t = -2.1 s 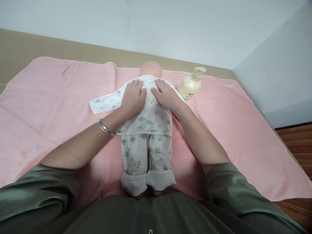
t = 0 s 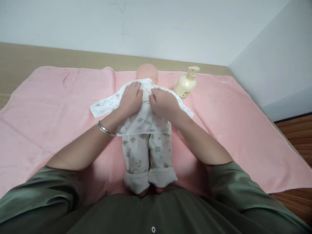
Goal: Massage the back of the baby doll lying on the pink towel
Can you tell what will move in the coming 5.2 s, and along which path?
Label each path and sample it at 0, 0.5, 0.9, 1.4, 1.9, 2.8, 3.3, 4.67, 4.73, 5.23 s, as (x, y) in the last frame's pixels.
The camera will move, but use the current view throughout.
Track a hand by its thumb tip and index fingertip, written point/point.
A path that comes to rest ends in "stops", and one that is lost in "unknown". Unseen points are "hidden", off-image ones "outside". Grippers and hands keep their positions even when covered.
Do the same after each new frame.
white patterned baby shirt: (146, 113) (146, 114) (151, 113) (147, 113) (141, 113) (144, 112) (144, 113) (148, 113) (151, 112) (152, 116)
left hand: (141, 89)/(143, 84) (143, 92)/(144, 84) (146, 96)/(149, 92) (143, 92)/(147, 94) (141, 88)/(144, 87) (139, 91)/(142, 85) (139, 93)/(140, 85) (143, 95)/(143, 86) (145, 97)/(143, 87) (175, 65)/(176, 64)
right hand: (151, 93)/(151, 98) (149, 94)/(150, 94) (151, 88)/(149, 90) (150, 89)/(147, 94) (146, 97)/(145, 91) (147, 91)/(145, 76) (146, 92)/(150, 79) (148, 91)/(146, 82) (150, 89)/(149, 81) (194, 48)/(198, 24)

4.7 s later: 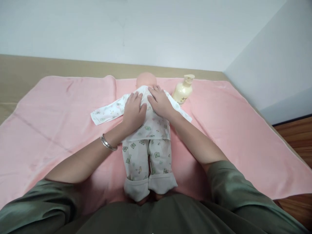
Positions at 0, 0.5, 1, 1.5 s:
left hand: (144, 103)/(142, 93) (172, 73)/(173, 72) (173, 57)/(188, 62) (168, 63)/(177, 65)
right hand: (149, 96)/(148, 88) (188, 58)/(191, 38) (179, 65)/(178, 66) (176, 59)/(175, 80)

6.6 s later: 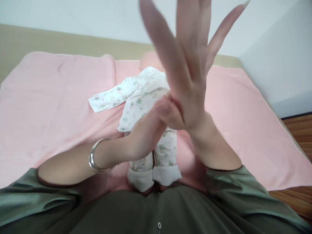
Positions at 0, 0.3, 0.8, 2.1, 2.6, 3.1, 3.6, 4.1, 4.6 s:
white patterned baby shirt: (145, 101) (145, 101) (148, 105) (152, 104) (151, 107) (148, 106) (157, 106) (154, 106) (152, 108)
left hand: (172, 97)/(194, 97) (141, 78)/(143, 69) (144, 81)/(143, 74) (146, 84)/(146, 78) (144, 86)/(145, 78) (144, 80)/(145, 75) (150, 91)/(149, 80) (148, 82)/(147, 76) (147, 79)/(149, 75)

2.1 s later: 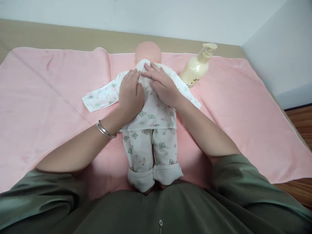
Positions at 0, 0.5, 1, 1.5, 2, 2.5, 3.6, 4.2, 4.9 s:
white patterned baby shirt: (149, 101) (148, 105) (145, 103) (155, 104) (152, 103) (150, 106) (150, 104) (151, 104) (153, 105)
left hand: (143, 79)/(143, 72) (141, 82)/(141, 72) (141, 75)/(142, 68) (148, 86)/(146, 74) (145, 77)/(144, 70) (144, 73)/(146, 69) (148, 86)/(146, 74) (148, 86)/(144, 73) (145, 82)/(140, 72)
right hand: (149, 80)/(138, 71) (147, 85)/(139, 73) (148, 87)/(151, 72) (152, 72)/(153, 71) (155, 77)/(156, 87) (154, 83)/(156, 94) (151, 73)/(152, 76) (148, 75)/(150, 70) (151, 73)/(154, 80)

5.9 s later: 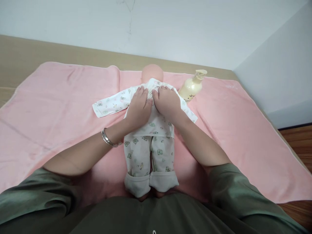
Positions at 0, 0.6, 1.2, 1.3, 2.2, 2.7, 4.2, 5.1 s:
white patterned baby shirt: (153, 114) (153, 114) (146, 114) (148, 114) (148, 114) (153, 115) (149, 111) (150, 112)
left hand: (150, 98)/(147, 90) (149, 93)/(148, 86) (143, 88)/(144, 91) (145, 91)/(145, 94) (146, 89)/(145, 96) (148, 98)/(144, 103) (147, 88)/(147, 85) (146, 91)/(145, 88)
right hand: (154, 89)/(157, 93) (152, 87)/(154, 93) (150, 95)/(152, 103) (151, 91)/(154, 100) (154, 95)/(153, 102) (154, 89)/(154, 92) (154, 88)/(156, 91) (155, 90)/(157, 90)

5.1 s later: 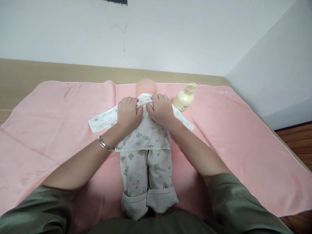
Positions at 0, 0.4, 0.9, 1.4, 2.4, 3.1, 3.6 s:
left hand: (140, 104)/(139, 102) (139, 106)/(140, 103) (140, 105)/(140, 104) (140, 105)/(138, 104) (140, 105)/(139, 101) (141, 105)/(140, 97) (140, 105)/(137, 95)
right hand: (149, 103)/(152, 103) (149, 104)/(149, 101) (148, 103)/(150, 103) (148, 103)/(150, 104) (147, 103)/(149, 104) (148, 104)/(149, 98) (147, 103)/(149, 90)

